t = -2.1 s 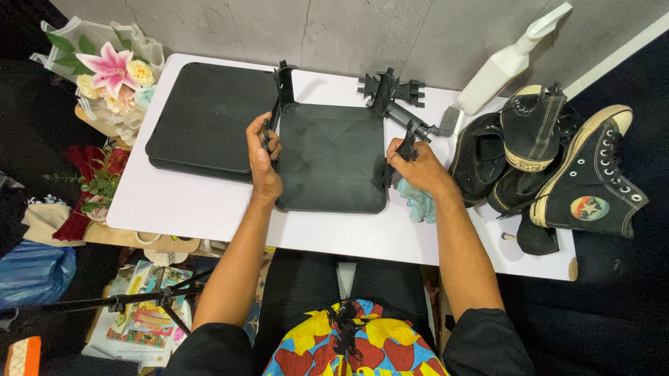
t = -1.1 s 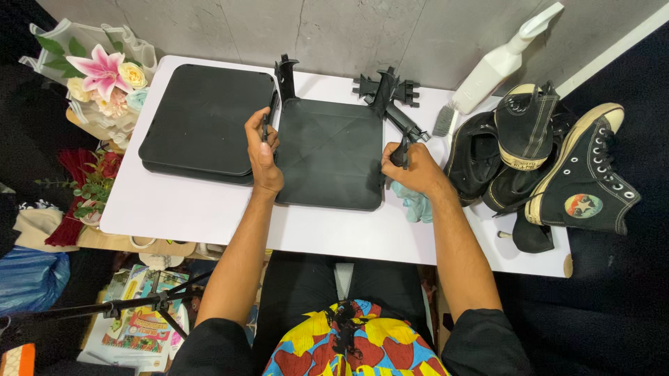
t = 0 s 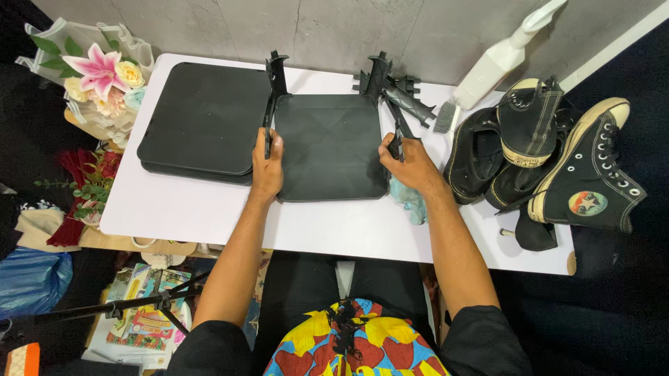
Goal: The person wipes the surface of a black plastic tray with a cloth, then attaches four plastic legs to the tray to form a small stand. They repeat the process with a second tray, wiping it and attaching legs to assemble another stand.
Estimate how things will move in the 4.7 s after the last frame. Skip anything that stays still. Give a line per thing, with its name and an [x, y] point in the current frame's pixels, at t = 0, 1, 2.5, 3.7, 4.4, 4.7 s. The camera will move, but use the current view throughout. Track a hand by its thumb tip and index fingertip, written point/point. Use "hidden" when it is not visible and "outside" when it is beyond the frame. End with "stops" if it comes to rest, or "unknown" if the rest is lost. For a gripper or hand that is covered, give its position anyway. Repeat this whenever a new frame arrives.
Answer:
black plastic tray with legs: [329, 146] [328, 147] [339, 147] [301, 180] stops
left hand: [277, 136]/[280, 145] [278, 128]/[279, 145] [285, 132]/[282, 145] [257, 159]/[244, 144] [148, 157]/[121, 156] [148, 161]/[128, 152]
right hand: [381, 151]/[387, 157] [376, 138]/[391, 149] [390, 158]/[390, 132] [389, 158]/[431, 114] [275, 194]/[273, 172] [243, 202]/[243, 168]

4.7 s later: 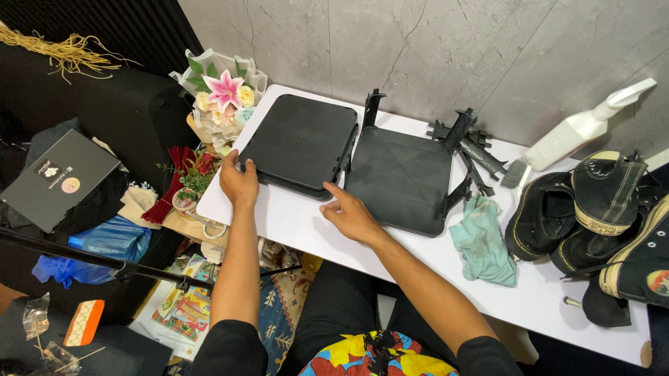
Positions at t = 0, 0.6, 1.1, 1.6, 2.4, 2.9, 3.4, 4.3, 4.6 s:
black plastic tray with legs: [399, 180] [399, 180] [399, 180] [399, 180] [429, 195] [447, 201] [449, 197] stops
black square plastic tray: [300, 140] [281, 118] [363, 98] [428, 125] [425, 129] [436, 117] [448, 101] [442, 89] [440, 89]
left hand: [248, 161]/[235, 151] [226, 149]/[212, 135] [298, 131]/[282, 110] [372, 167]/[354, 139] [370, 154]/[359, 121] [389, 102]/[374, 99] [392, 105]/[363, 92] [392, 99]/[352, 85] [393, 99]/[351, 85]
right hand: [322, 209]/[326, 181] [316, 207]/[318, 172] [423, 154]/[441, 125] [477, 176]/[491, 149] [467, 180]/[485, 151] [506, 137]/[507, 128] [527, 119]/[530, 119] [525, 92]/[527, 103] [523, 90]/[524, 102]

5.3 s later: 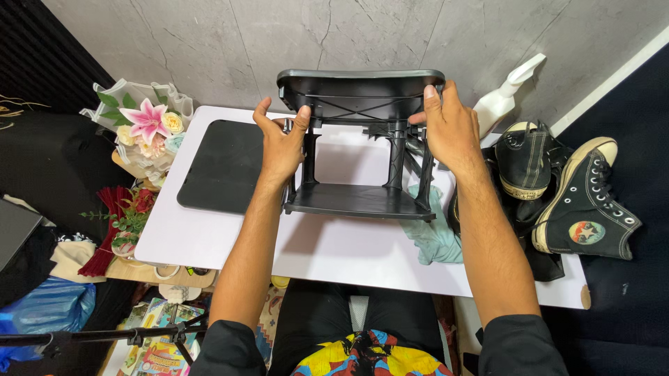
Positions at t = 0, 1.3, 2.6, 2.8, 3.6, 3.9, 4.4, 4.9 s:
black square plastic tray: [360, 94] [361, 104] [359, 106] [358, 106] [363, 108] [362, 110] stops
left hand: [308, 110]/[266, 101] [304, 103]/[299, 106] [301, 105]/[292, 105] [303, 108]/[292, 104] [294, 133]/[291, 105] [294, 132]/[291, 105] [290, 135]/[286, 109] [288, 135]/[287, 111]
right hand: [427, 87]/[434, 92] [428, 99]/[432, 98] [423, 104]/[438, 95] [423, 106]/[431, 103] [427, 108]/[436, 107] [427, 111]/[442, 103] [424, 114]/[440, 105] [424, 115]/[443, 105]

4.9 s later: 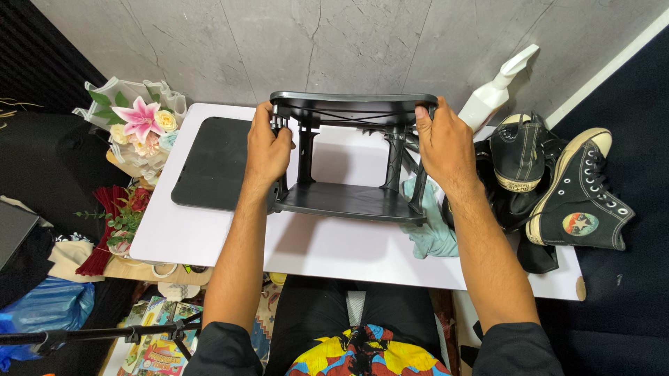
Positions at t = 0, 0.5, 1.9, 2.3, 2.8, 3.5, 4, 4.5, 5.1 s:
black plastic tray with legs: [348, 201] [349, 201] [349, 199] [351, 200] [355, 200] [342, 210] [343, 221] stops
black square plastic tray: [353, 108] [353, 108] [356, 111] [359, 111] [364, 116] [349, 141] [346, 146] [344, 151] [349, 147]
left hand: [282, 131]/[280, 107] [282, 133]/[280, 108] [292, 110]/[292, 108] [296, 112]/[295, 113] [305, 122]/[294, 113] [287, 146]/[297, 133] [290, 94]/[288, 91] [304, 81]/[313, 90] [308, 80]/[312, 85]
right hand: [419, 108]/[438, 99] [417, 112]/[436, 102] [437, 127]/[435, 110] [437, 131]/[436, 117] [439, 129]/[425, 118] [415, 156]/[403, 155] [400, 107]/[402, 101] [379, 84]/[384, 101] [379, 79]/[377, 90]

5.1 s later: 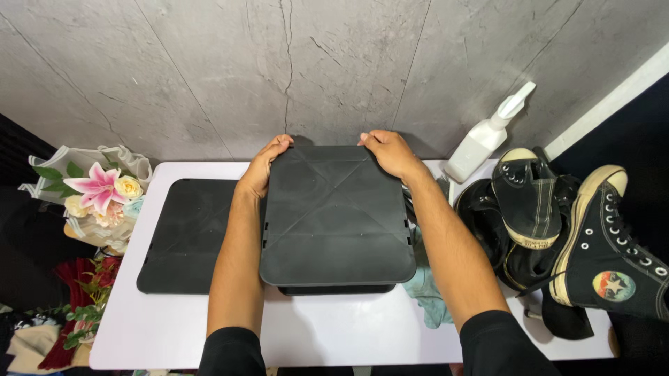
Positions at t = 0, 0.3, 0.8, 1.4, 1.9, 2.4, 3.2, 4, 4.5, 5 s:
light blue cloth: [428, 287] [428, 287] [428, 287] [428, 287] [428, 287] [428, 287] [437, 276] [301, 175] [329, 242] [334, 170]
left hand: [286, 141]/[291, 144] [283, 146]/[274, 146] [316, 219]/[291, 187] [319, 219]/[295, 187] [319, 218]/[294, 189] [321, 218]/[296, 186] [292, 211]/[280, 182] [288, 206]/[277, 180] [291, 203]/[287, 169] [310, 183]/[299, 155]
right hand: [363, 135]/[361, 144] [361, 146]/[366, 142] [355, 215]/[368, 182] [363, 216]/[372, 188] [364, 216]/[373, 187] [366, 209]/[372, 182] [449, 265]/[443, 244] [309, 194]/[298, 163] [349, 266]/[332, 228] [342, 190]/[335, 157]

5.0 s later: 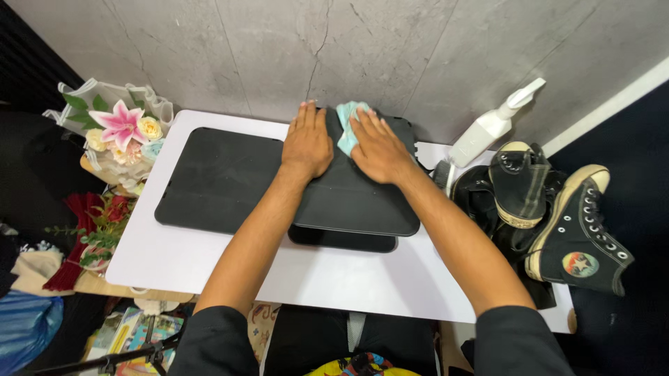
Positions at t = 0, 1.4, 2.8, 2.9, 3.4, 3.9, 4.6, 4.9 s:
light blue cloth: [352, 124] [350, 130] [376, 166] [373, 165] [350, 186] [348, 192] [357, 196] [397, 145]
right hand: [356, 146]/[354, 116] [343, 159]/[347, 127] [387, 183]/[372, 168] [383, 180]/[366, 167] [365, 200]/[345, 190] [366, 202]/[341, 197] [366, 219]/[360, 185] [397, 160]/[403, 133]

